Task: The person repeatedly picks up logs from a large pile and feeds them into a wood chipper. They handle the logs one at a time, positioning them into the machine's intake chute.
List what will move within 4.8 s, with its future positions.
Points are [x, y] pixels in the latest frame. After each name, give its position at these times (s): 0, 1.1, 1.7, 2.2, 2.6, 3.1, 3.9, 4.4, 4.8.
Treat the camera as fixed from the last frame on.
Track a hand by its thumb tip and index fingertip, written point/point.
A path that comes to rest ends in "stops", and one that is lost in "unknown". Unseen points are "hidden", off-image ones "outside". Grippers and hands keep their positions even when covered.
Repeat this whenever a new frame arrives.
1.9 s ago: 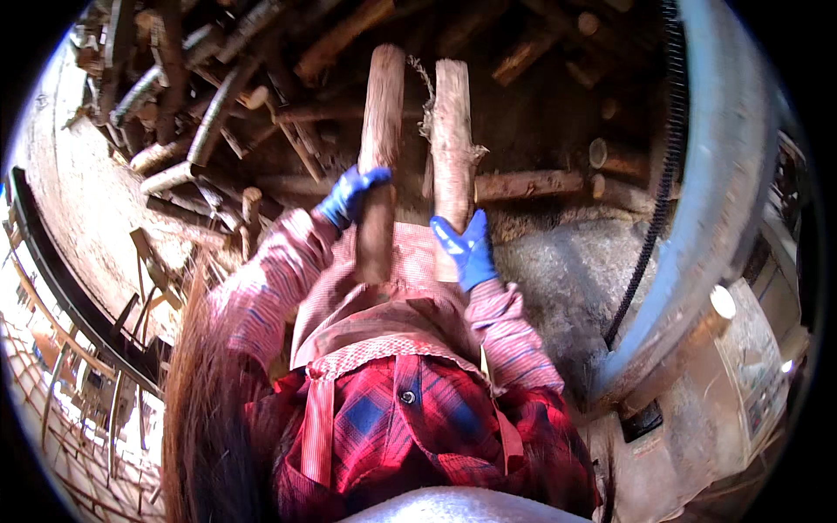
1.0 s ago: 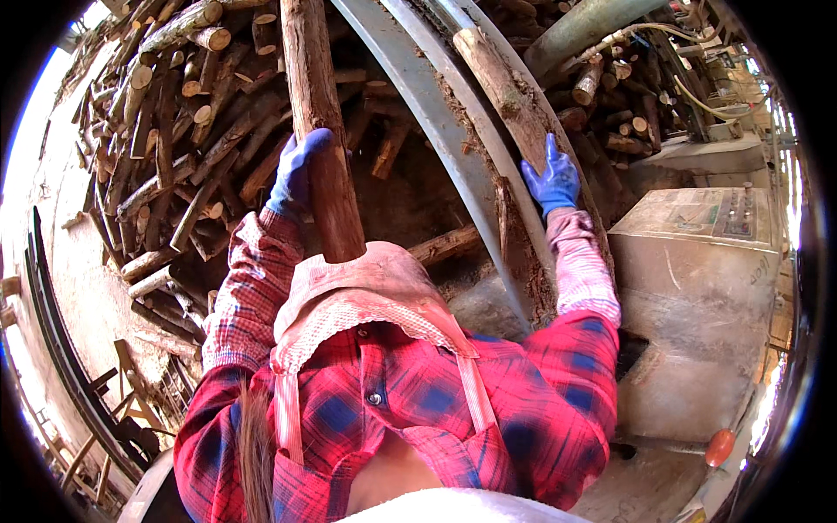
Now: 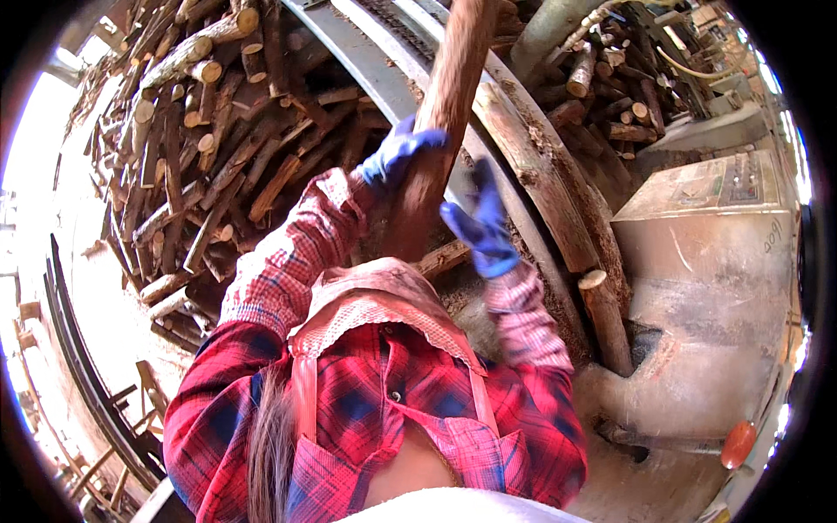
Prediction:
smooth reddish-brown log: [442, 111] [470, 71] [499, 104] [529, 142] [550, 174] stops
long log with rough grey-brown bark: hidden hidden hidden [288, 254] [263, 226] [228, 111] outside [411, 58] [323, 54]
slender orange-tan log: hidden [331, 256] [372, 266] [354, 250] [303, 211] [349, 49] [444, 55] [476, 81] [476, 81]
left hand: [447, 135]/[450, 122] [287, 320]/[288, 328] [285, 258]/[284, 242] [284, 269]/[284, 263] [263, 229]/[277, 234] [251, 144]/[264, 133] outside [405, 83]/[427, 102] [330, 44]/[347, 45]
right hand: [456, 202]/[475, 150] [411, 129]/[430, 97] [368, 278]/[385, 275] [356, 248]/[354, 262] [319, 231]/[316, 240] [350, 92]/[377, 70] [478, 116]/[502, 85] [414, 135]/[432, 116] [360, 133]/[369, 113]

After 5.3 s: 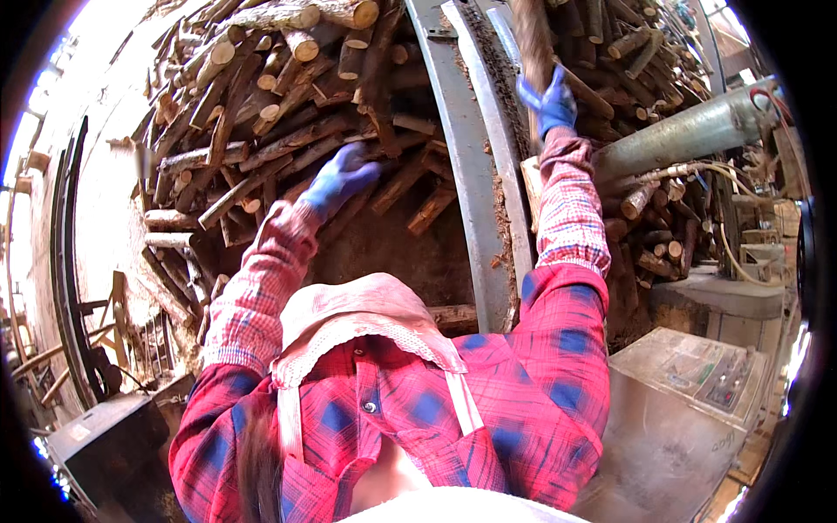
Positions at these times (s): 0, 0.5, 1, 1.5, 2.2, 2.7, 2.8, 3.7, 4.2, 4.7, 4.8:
long log with rough grey-brown bark: [534, 46] [510, 96] [533, 253] [533, 253] [533, 253] [533, 253] [533, 253] [533, 253] [533, 253] hidden hidden
thick log with flaky bark: [451, 316] [451, 316] [451, 316] [436, 322] [334, 304] [349, 186] [407, 187] [544, 171] [525, 126] [561, 154] [565, 158]
left hand: [369, 170]/[356, 151] [278, 263]/[274, 256] [282, 289]/[283, 289] [389, 322]/[387, 310] [334, 319]/[329, 323] [316, 265]/[316, 215] [355, 263]/[358, 197] [483, 244]/[489, 189] [304, 194]/[287, 182] [281, 326]/[285, 335] [276, 307]/[278, 318]
right hand: [513, 88]/[550, 70] [516, 146]/[547, 120] [382, 276]/[407, 257] [419, 336]/[427, 331] [350, 311]/[332, 316] [357, 202]/[353, 185] [416, 212]/[420, 177] [567, 204]/[569, 188] [536, 106]/[539, 96] [555, 144]/[558, 132] [554, 151]/[557, 141]

